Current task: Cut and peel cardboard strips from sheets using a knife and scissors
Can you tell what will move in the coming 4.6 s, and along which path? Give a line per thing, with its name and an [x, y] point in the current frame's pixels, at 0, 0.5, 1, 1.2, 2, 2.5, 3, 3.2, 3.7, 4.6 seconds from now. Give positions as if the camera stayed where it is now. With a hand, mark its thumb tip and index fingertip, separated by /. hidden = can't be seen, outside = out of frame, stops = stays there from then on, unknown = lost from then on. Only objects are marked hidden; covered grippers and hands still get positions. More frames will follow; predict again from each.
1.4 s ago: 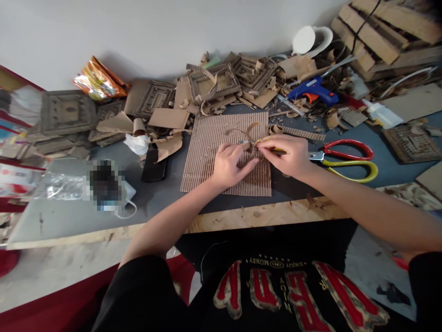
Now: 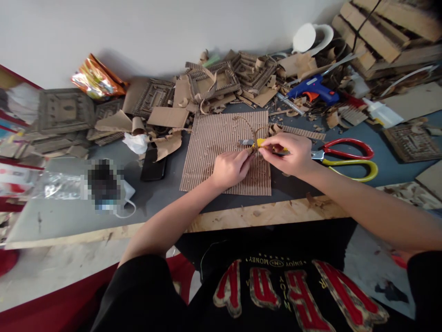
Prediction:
narrow corrugated cardboard strip: [254, 146] [253, 148] [250, 150] [254, 155] [258, 155] [252, 152] stops
left hand: [251, 157]/[251, 153] [253, 159]/[250, 160] [255, 160]/[248, 170] [255, 162]/[248, 172] [254, 167]/[252, 171] [255, 170]/[252, 169] [248, 155]/[250, 150] [250, 156]/[249, 153] [249, 154]/[249, 152] [254, 162]/[252, 165]
right hand: [262, 152]/[261, 147] [261, 151]/[259, 151] [260, 153]/[263, 156] [262, 155]/[267, 159] [273, 156]/[276, 156] [259, 157]/[260, 154] [257, 154]/[258, 156] [256, 157]/[256, 154] [256, 155]/[255, 153] [261, 152]/[262, 160]

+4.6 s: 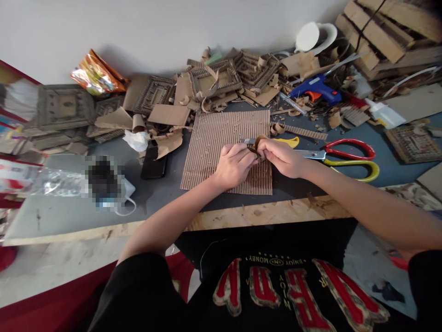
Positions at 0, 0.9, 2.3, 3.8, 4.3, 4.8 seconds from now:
narrow corrugated cardboard strip: [254, 149] [260, 157] [254, 148] [254, 148] [252, 146] [249, 134]
left hand: [255, 161]/[253, 164] [260, 173]/[259, 170] [254, 156]/[252, 157] [253, 153]/[250, 145] [251, 153]/[249, 147] [244, 148]/[247, 144]
right hand: [263, 151]/[263, 159] [268, 159]/[277, 166] [261, 154]/[257, 150] [261, 152]/[259, 152] [271, 134]/[271, 139] [282, 127]/[274, 104]

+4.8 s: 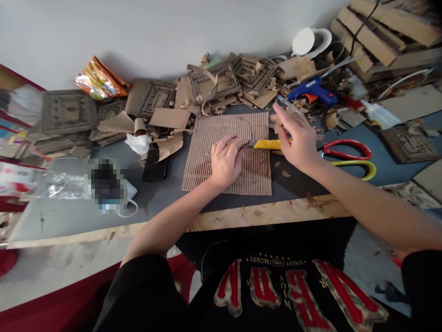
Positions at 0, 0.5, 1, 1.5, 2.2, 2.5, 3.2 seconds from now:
corrugated cardboard sheet: [224, 135] [224, 135] [224, 135] [224, 135] [224, 135] [224, 135] [226, 154]
yellow utility knife: [270, 145] [266, 145] [272, 136] [272, 136] [270, 134] [272, 134] [273, 131]
narrow corrugated cardboard strip: [247, 136] [177, 115] [166, 106] hidden hidden hidden hidden
curled cardboard strips: [210, 77] [210, 77] [210, 77] [210, 77] [209, 79] [195, 62] [175, 105]
left hand: [243, 150]/[246, 146] [180, 104]/[181, 103] [170, 104]/[171, 104] [175, 109]/[160, 101] [224, 102]/[222, 98] [196, 82]/[194, 79] [211, 153]/[192, 146]
right hand: [279, 130]/[271, 108] [262, 149]/[261, 138] [270, 140]/[270, 133] [270, 139]/[270, 131] [273, 137]/[271, 126] [273, 137]/[271, 126] [271, 133]/[274, 121]

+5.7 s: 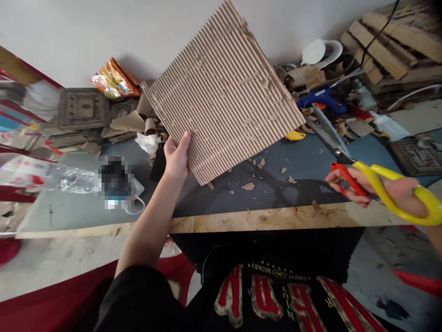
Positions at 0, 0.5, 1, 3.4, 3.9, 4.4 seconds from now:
corrugated cardboard sheet: [221, 97] [240, 170] [241, 131] [221, 104] [223, 105] [228, 107]
red and yellow scissors: hidden hidden [348, 130] [324, 154] stops
left hand: [187, 133]/[186, 131] [207, 159]/[208, 141] [189, 135]/[188, 135] [189, 143]/[184, 140] [189, 144]/[185, 141] [194, 148]/[188, 143]

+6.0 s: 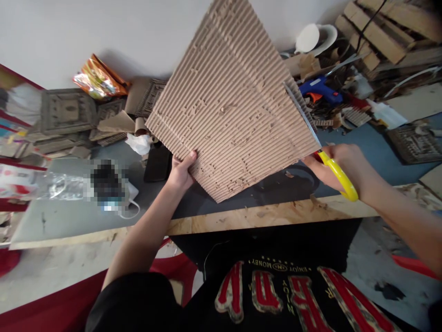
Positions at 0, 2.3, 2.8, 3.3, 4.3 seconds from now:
corrugated cardboard sheet: [231, 109] [260, 198] [254, 201] [261, 210] [173, 162]
red and yellow scissors: [322, 153] [336, 172] [330, 180] [337, 180] [361, 145]
left hand: [195, 153]/[191, 146] [221, 147]/[209, 159] [220, 150]/[206, 162] [219, 152]/[204, 165] [217, 118]/[188, 104]
right hand: [297, 156]/[324, 170] [320, 186]/[315, 189] [311, 191]/[310, 197] [315, 190]/[314, 195] [344, 160]/[337, 164]

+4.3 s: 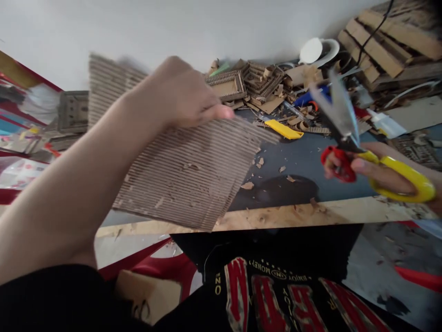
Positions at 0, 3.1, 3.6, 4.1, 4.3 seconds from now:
corrugated cardboard sheet: [183, 161] [240, 114] [244, 107] [244, 111] [248, 110]
red and yellow scissors: [359, 152] [330, 185] [328, 184] [326, 184] [329, 186]
left hand: [225, 123]/[200, 110] [195, 127]/[195, 133] [192, 125]/[193, 129] [195, 127]/[195, 130] [196, 127]/[195, 131]
right hand: [343, 166]/[337, 170] [314, 201]/[345, 197] unknown

